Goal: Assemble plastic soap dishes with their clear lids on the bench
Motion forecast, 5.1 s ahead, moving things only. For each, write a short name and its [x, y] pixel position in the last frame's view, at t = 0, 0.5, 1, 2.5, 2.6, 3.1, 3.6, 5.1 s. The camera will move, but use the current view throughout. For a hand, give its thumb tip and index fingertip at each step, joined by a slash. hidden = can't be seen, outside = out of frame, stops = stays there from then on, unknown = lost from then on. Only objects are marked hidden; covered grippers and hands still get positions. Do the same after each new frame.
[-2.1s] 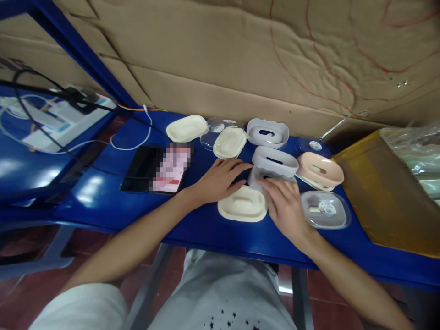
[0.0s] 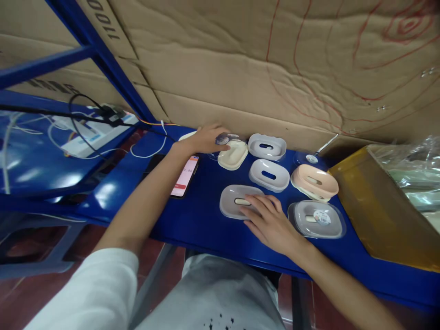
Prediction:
clear lid with sticker: [227, 138] [228, 142] [227, 139] [243, 198] [243, 198] [243, 198] stops
left hand: [228, 148]/[229, 135] [230, 151]/[228, 141] [234, 144]/[228, 132] [246, 218]/[250, 186] [246, 219]/[249, 186] [247, 220]/[249, 187] [246, 221]/[245, 185] [240, 221]/[247, 185]
right hand: [248, 219]/[240, 209] [251, 217]/[240, 207] [250, 216]/[240, 204] [250, 214]/[248, 188] stops

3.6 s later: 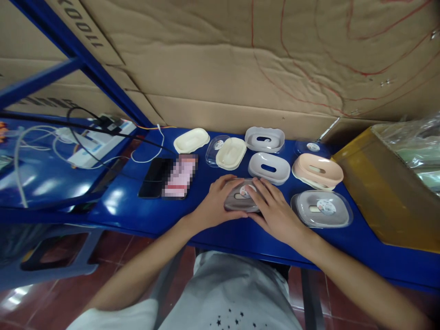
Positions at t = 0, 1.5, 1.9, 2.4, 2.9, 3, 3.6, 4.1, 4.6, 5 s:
grey slotted soap tray: [242, 199] [239, 199] [242, 198] [242, 196] [242, 196] [242, 196] [243, 197] [244, 195] [248, 190] [246, 190]
clear lid with sticker: [243, 194] [240, 196] [243, 193] [243, 191] [243, 191] [243, 192] [245, 191] [245, 188] stops
left hand: [247, 217]/[245, 181] [242, 217]/[245, 181] [241, 213]/[247, 182] [240, 212]/[245, 180] [240, 214]/[247, 180] [240, 214]/[248, 180] [241, 215]/[249, 179] [240, 217]/[249, 177] [237, 206]/[249, 177] [236, 209]/[246, 181]
right hand: [251, 211]/[246, 187] [249, 212]/[245, 185] [251, 210]/[246, 185] [250, 210]/[249, 185] [253, 208]/[250, 180] [253, 208]/[250, 180] [251, 211]/[246, 184] [251, 208]/[252, 179] [267, 208]/[269, 175] [321, 222]/[316, 192]

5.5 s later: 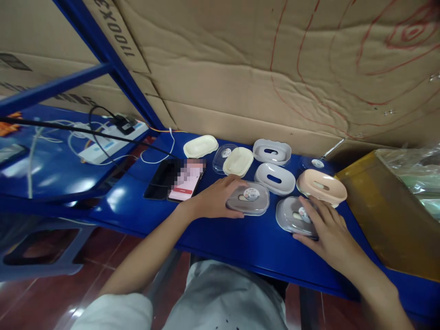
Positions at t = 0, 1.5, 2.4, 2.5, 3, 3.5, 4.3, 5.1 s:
grey slotted soap tray: [248, 200] [238, 199] stops
clear lid with sticker: [249, 196] [239, 197] stops
grey soap dish with clear lid: [300, 216] [288, 220] stops
cream soap dish base: [238, 162] [238, 162] [239, 163] [238, 162] [238, 163] [239, 162] [236, 155] [248, 160]
grey slotted soap tray: [275, 179] [275, 179] [274, 178] [273, 177] [278, 179] [275, 179] [273, 162] [264, 169]
left hand: [243, 218]/[249, 189] [219, 150]/[213, 140] [232, 162]/[227, 146] [230, 159]/[225, 144] [236, 159]/[231, 153] [244, 167]/[234, 156] [237, 162]/[235, 143] [248, 155]/[250, 150]
right hand: [296, 229]/[300, 199] [293, 223]/[289, 197] [274, 192]/[271, 169] [275, 193]/[270, 169] [280, 192]/[273, 170] [276, 191]/[270, 172] [278, 182]/[276, 157] [272, 172]/[259, 161]

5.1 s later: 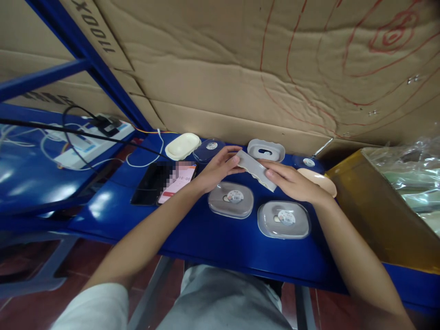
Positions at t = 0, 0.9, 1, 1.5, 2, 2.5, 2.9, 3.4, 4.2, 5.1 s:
grey slotted soap tray: [257, 171] [256, 172] [257, 174] [261, 179] [264, 182] [261, 181] [257, 179] [256, 183] [257, 180] [253, 178]
clear lid with sticker: [209, 149] [209, 149] [209, 149] [211, 149] [211, 149] [213, 149] [224, 151] [249, 178] [252, 175] [251, 175]
left hand: [240, 157]/[242, 151] [244, 167]/[246, 153] [239, 162]/[241, 153] [214, 158]/[212, 143] [216, 157]/[211, 142] [218, 158]/[212, 143] [230, 160]/[226, 143] [252, 187]/[261, 168] [248, 181]/[255, 164] [246, 185]/[252, 169]
right hand: [264, 173]/[251, 162] [255, 191]/[252, 160] [258, 191]/[255, 163] [262, 193]/[258, 169] [269, 197]/[262, 168] [265, 196]/[258, 168] [265, 188]/[261, 158] [268, 188]/[261, 166] [267, 189]/[258, 166] [270, 183]/[257, 169]

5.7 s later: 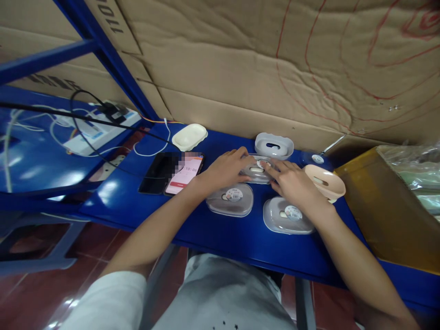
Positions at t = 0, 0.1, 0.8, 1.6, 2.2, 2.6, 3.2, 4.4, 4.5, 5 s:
grey slotted soap tray: [230, 200] [230, 200] [230, 200] [230, 200] [231, 157] [231, 141] stops
clear lid with sticker: [230, 197] [230, 197] [230, 197] [230, 197] [231, 154] [232, 138] [229, 135] stops
grey soap dish with clear lid: [289, 216] [289, 216] [289, 216] [289, 216] [289, 216] [289, 216] [289, 216] [251, 196] [248, 195] [233, 184]
grey slotted soap tray: [257, 171] [256, 171] [256, 170] [259, 172] [274, 176] [269, 176] [239, 162] [236, 161] stops
clear lid with sticker: [258, 167] [257, 167] [257, 165] [260, 168] [275, 173] [272, 172] [241, 159] [238, 157] stops
cream soap dish base: [190, 137] [190, 137] [190, 137] [190, 137] [190, 137] [190, 137] [190, 137] [189, 134] [190, 134] [192, 128]
right hand: [275, 179]/[262, 163] [273, 179]/[260, 162] [270, 178]/[258, 161] [270, 181]/[262, 167] [277, 179]/[272, 173] [272, 180]/[263, 173] [278, 203]/[265, 182] [269, 206]/[252, 189] [266, 202]/[248, 188] [261, 183]/[252, 167]

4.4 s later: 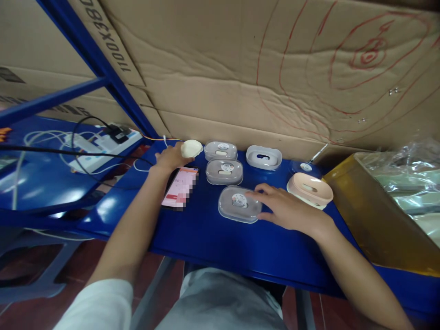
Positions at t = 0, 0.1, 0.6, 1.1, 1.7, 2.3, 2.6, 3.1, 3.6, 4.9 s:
grey soap dish with clear lid: [240, 204] [236, 202] [221, 193] stops
cream soap dish base: [186, 149] [187, 150] [188, 144] [231, 156] [270, 225] [274, 230] [274, 227] hidden hidden hidden
grey slotted soap tray: [264, 157] [264, 157] [264, 157] [264, 160] [310, 181] [283, 210] [279, 205] [273, 217] [271, 219] [270, 216]
clear lid with sticker: hidden hidden hidden hidden [264, 162] [264, 162] [264, 162] [264, 162] [264, 162] [270, 211]
left hand: [200, 158]/[183, 145] [200, 157]/[183, 145] [198, 152]/[184, 138] [230, 172]/[226, 149] [259, 242]/[271, 216] [265, 242]/[273, 214] [264, 237]/[271, 206] [265, 235]/[272, 209] [259, 235]/[265, 217] [260, 229]/[263, 188]
right hand: [260, 214]/[244, 198] [257, 210]/[240, 197] [251, 191]/[243, 177] [268, 171]/[264, 171] [329, 166]/[325, 169] [290, 185]/[286, 191] [280, 203]/[276, 189] [271, 237]/[265, 195] [274, 190]/[267, 176] [277, 233]/[261, 211]

